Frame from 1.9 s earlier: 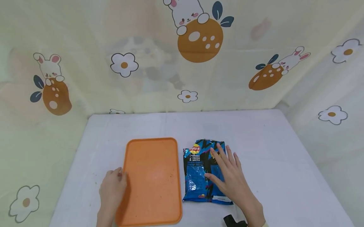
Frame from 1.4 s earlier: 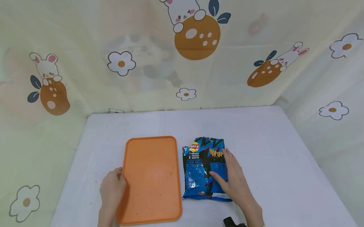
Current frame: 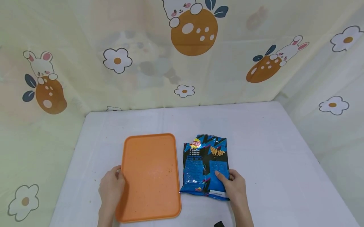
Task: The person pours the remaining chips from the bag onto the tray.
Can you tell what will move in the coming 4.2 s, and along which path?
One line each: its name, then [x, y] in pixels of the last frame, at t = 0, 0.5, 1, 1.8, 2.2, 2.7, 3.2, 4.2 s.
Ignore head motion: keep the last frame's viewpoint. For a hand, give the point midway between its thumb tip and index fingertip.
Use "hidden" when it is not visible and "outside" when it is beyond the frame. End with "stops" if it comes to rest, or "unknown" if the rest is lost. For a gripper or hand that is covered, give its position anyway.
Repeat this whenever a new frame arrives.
blue chip bag: [205, 167] [206, 166] [206, 163] [201, 160] [201, 156] [196, 149] [189, 150] [175, 157]
right hand: [226, 169] [228, 167] [229, 163] [218, 164] [216, 164] [214, 161] [207, 161] [195, 162]

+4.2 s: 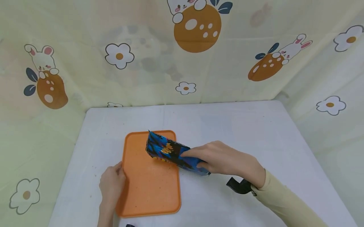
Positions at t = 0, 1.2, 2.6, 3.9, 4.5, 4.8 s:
blue chip bag: [176, 154] [173, 151] [169, 149] [174, 149] [178, 150] [174, 148]

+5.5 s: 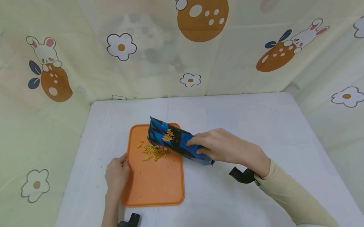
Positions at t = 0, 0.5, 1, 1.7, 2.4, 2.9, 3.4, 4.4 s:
blue chip bag: [179, 141] [183, 139] [189, 141] [216, 143] [247, 145] [258, 139] [232, 142] [214, 154]
right hand: [200, 149] [204, 147] [213, 152] [236, 157] [261, 159] [270, 158] [237, 159] [202, 166]

